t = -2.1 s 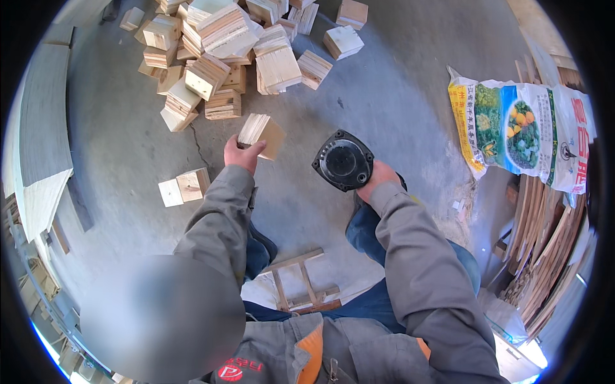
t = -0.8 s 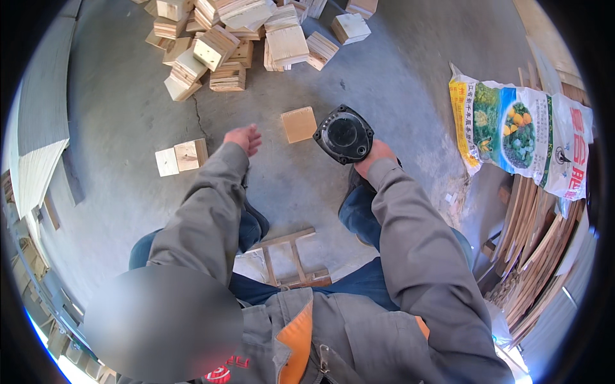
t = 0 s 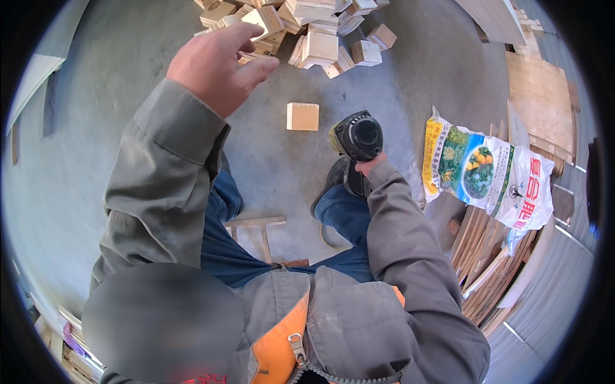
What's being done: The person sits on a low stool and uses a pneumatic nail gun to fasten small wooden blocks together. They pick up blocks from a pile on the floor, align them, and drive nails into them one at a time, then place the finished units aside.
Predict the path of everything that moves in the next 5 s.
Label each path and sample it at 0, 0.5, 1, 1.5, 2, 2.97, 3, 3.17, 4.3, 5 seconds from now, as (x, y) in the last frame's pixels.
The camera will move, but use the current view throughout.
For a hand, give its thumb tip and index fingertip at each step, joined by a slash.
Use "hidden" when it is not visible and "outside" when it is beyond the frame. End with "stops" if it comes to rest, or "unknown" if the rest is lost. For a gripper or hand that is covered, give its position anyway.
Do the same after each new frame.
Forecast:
yellow and black nail gun: (357, 140) (357, 130) (348, 126) (373, 124) (354, 139) (344, 137) (344, 138) (345, 139) (346, 137) (341, 133)
left hand: (265, 64)/(255, 34) (264, 56)/(247, 31) (267, 55)/(249, 27) (255, 59)/(238, 35) (255, 85)/(244, 61) (296, 134)/(301, 109) (295, 133)/(301, 108) (297, 128)/(303, 107) (282, 120)/(278, 123) (272, 93)/(270, 96)
right hand: (354, 165)/(356, 153) (354, 161)/(356, 132) (346, 156)/(346, 127) (368, 154)/(370, 137) (355, 162)/(358, 156) (353, 157)/(353, 153) stops

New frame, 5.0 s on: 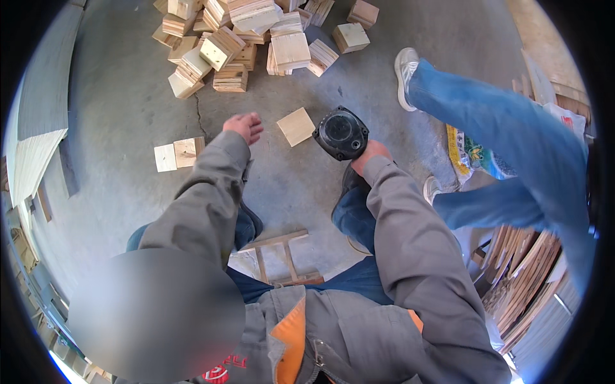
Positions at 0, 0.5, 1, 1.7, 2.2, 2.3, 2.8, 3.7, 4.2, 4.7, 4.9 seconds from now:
yellow and black nail gun: (341, 134) (344, 130) (370, 138) (343, 122) (348, 113) (358, 107) (365, 135) (348, 138) stops
tan-faced plywood block: (296, 127) (296, 127) (296, 127) (296, 127) (296, 127) (296, 127) (296, 127) (296, 127) (296, 125) (239, 131) (216, 138)
left hand: (256, 113)/(258, 115) (182, 118)/(188, 95) (192, 104)/(180, 79) (187, 101)/(174, 79) (189, 107)/(175, 81) (191, 108)/(178, 83) (198, 116)/(188, 94) (278, 151)/(282, 119) (293, 132)/(303, 108) (236, 141)/(246, 115) (213, 149)/(222, 125)
right hand: (358, 157)/(361, 151) (357, 160)/(362, 151) (372, 168)/(373, 153) (345, 158)/(343, 131) (345, 151)/(345, 121) (351, 147)/(350, 120) (368, 162)/(372, 155) (360, 157)/(361, 154) stops

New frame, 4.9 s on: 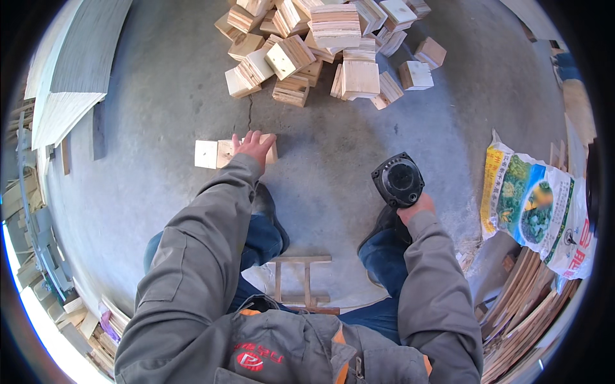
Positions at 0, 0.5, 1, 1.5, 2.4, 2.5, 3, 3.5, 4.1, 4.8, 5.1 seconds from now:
yellow and black nail gun: (399, 180) (396, 179) (395, 180) (392, 182) (393, 179) (393, 178) (393, 175) (394, 174) (410, 180) (386, 157) (389, 145)
tan-faced plywood block: (264, 149) (233, 152) hidden hidden (229, 154) stops
plywood block with dark holes: (290, 57) (290, 57) (290, 57) (293, 54) (336, 155) (341, 152) (335, 147) stops
left hand: (258, 158)/(273, 136) (231, 154)/(235, 140) (282, 106)/(271, 68) (293, 76)/(271, 41) (335, 171)/(330, 134) (340, 170)/(335, 131) (300, 176)/(290, 149) (340, 276)/(363, 240) (332, 267)/(346, 252) (343, 273)/(346, 265) (339, 269)/(341, 261)
right hand: (402, 203)/(405, 198) (403, 202)/(404, 198) (402, 204)/(402, 198) (401, 203)/(402, 199) (402, 201)/(403, 196) (403, 200)/(404, 196) (402, 200)/(404, 195) (401, 207)/(404, 199) (408, 215)/(409, 195) (380, 195)/(383, 170) (377, 186)/(384, 160)

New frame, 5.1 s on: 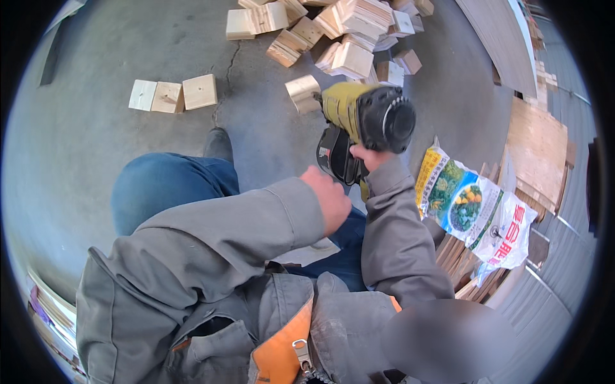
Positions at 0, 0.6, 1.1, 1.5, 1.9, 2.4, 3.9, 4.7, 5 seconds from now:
yellow and black nail gun: (366, 120) (369, 153) (363, 152) (360, 153) (365, 151) (364, 153) (361, 141) (370, 142) (360, 153)
plywood block with dark holes: (304, 94) (304, 94) (304, 94) (300, 81) (296, 107) (297, 123) (296, 108) stops
left hand: (328, 214)/(330, 208) (308, 207)/(319, 191) (299, 133)/(305, 95) (291, 96)/(296, 62) (296, 109)/(286, 101) (286, 133)/(283, 134) (314, 82)/(317, 43) (305, 76)/(294, 45) (293, 73)/(284, 42)
right hand: (350, 151)/(356, 132) (363, 177)/(366, 171) (361, 174)/(362, 169) (360, 172)/(359, 169) (364, 173)/(363, 169) (365, 174)/(364, 171) (349, 173)/(355, 144) (358, 171)/(365, 148) (355, 178)/(359, 171)

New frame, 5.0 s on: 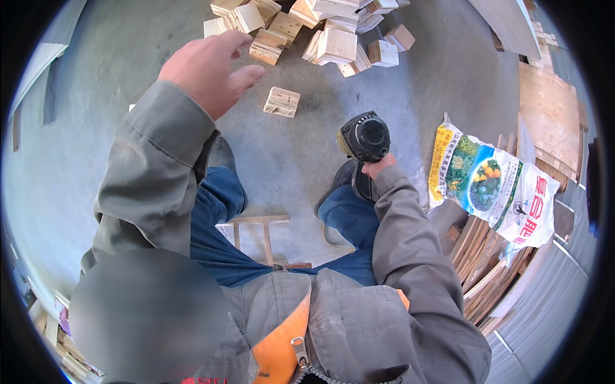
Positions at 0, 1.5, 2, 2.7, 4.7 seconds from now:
yellow and black nail gun: (364, 139) (354, 138) (353, 138) (356, 140) (352, 138)
plywood block with dark holes: (282, 102) (278, 129) (277, 129) (198, 60) (157, 79)
pale plywood block: (244, 19) (244, 19) (244, 19) (244, 19) (250, 40)
left hand: (256, 69)/(243, 41) (269, 142)/(270, 115) (265, 138)/(275, 113) (196, 76)/(181, 56) (245, 57)/(229, 27)

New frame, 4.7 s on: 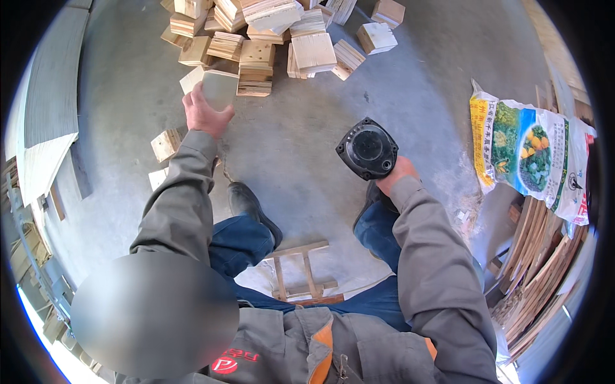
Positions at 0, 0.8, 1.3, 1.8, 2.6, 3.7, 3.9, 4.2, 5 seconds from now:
yellow and black nail gun: (367, 149) (367, 146) (370, 145) (364, 139) (373, 137) (357, 131) (361, 128) (365, 116) (386, 140)
pale plywood block: (219, 88) (291, 142) (308, 128) stops
left hand: (225, 104)/(196, 82) (297, 157)/(272, 136) (309, 148)/(283, 125) (255, 127)/(243, 95) (164, 126)/(141, 91) (173, 135)/(145, 98) (174, 137)/(145, 100) (176, 140)/(150, 103) (212, 135)/(196, 108)
right hand: (381, 171)/(381, 165) (384, 170)/(383, 164) (384, 169)/(385, 165) (379, 170)/(379, 162) (379, 178)/(374, 145) (362, 172)/(356, 138) (362, 171)/(356, 137) (375, 161)/(361, 132) (388, 171)/(390, 162)

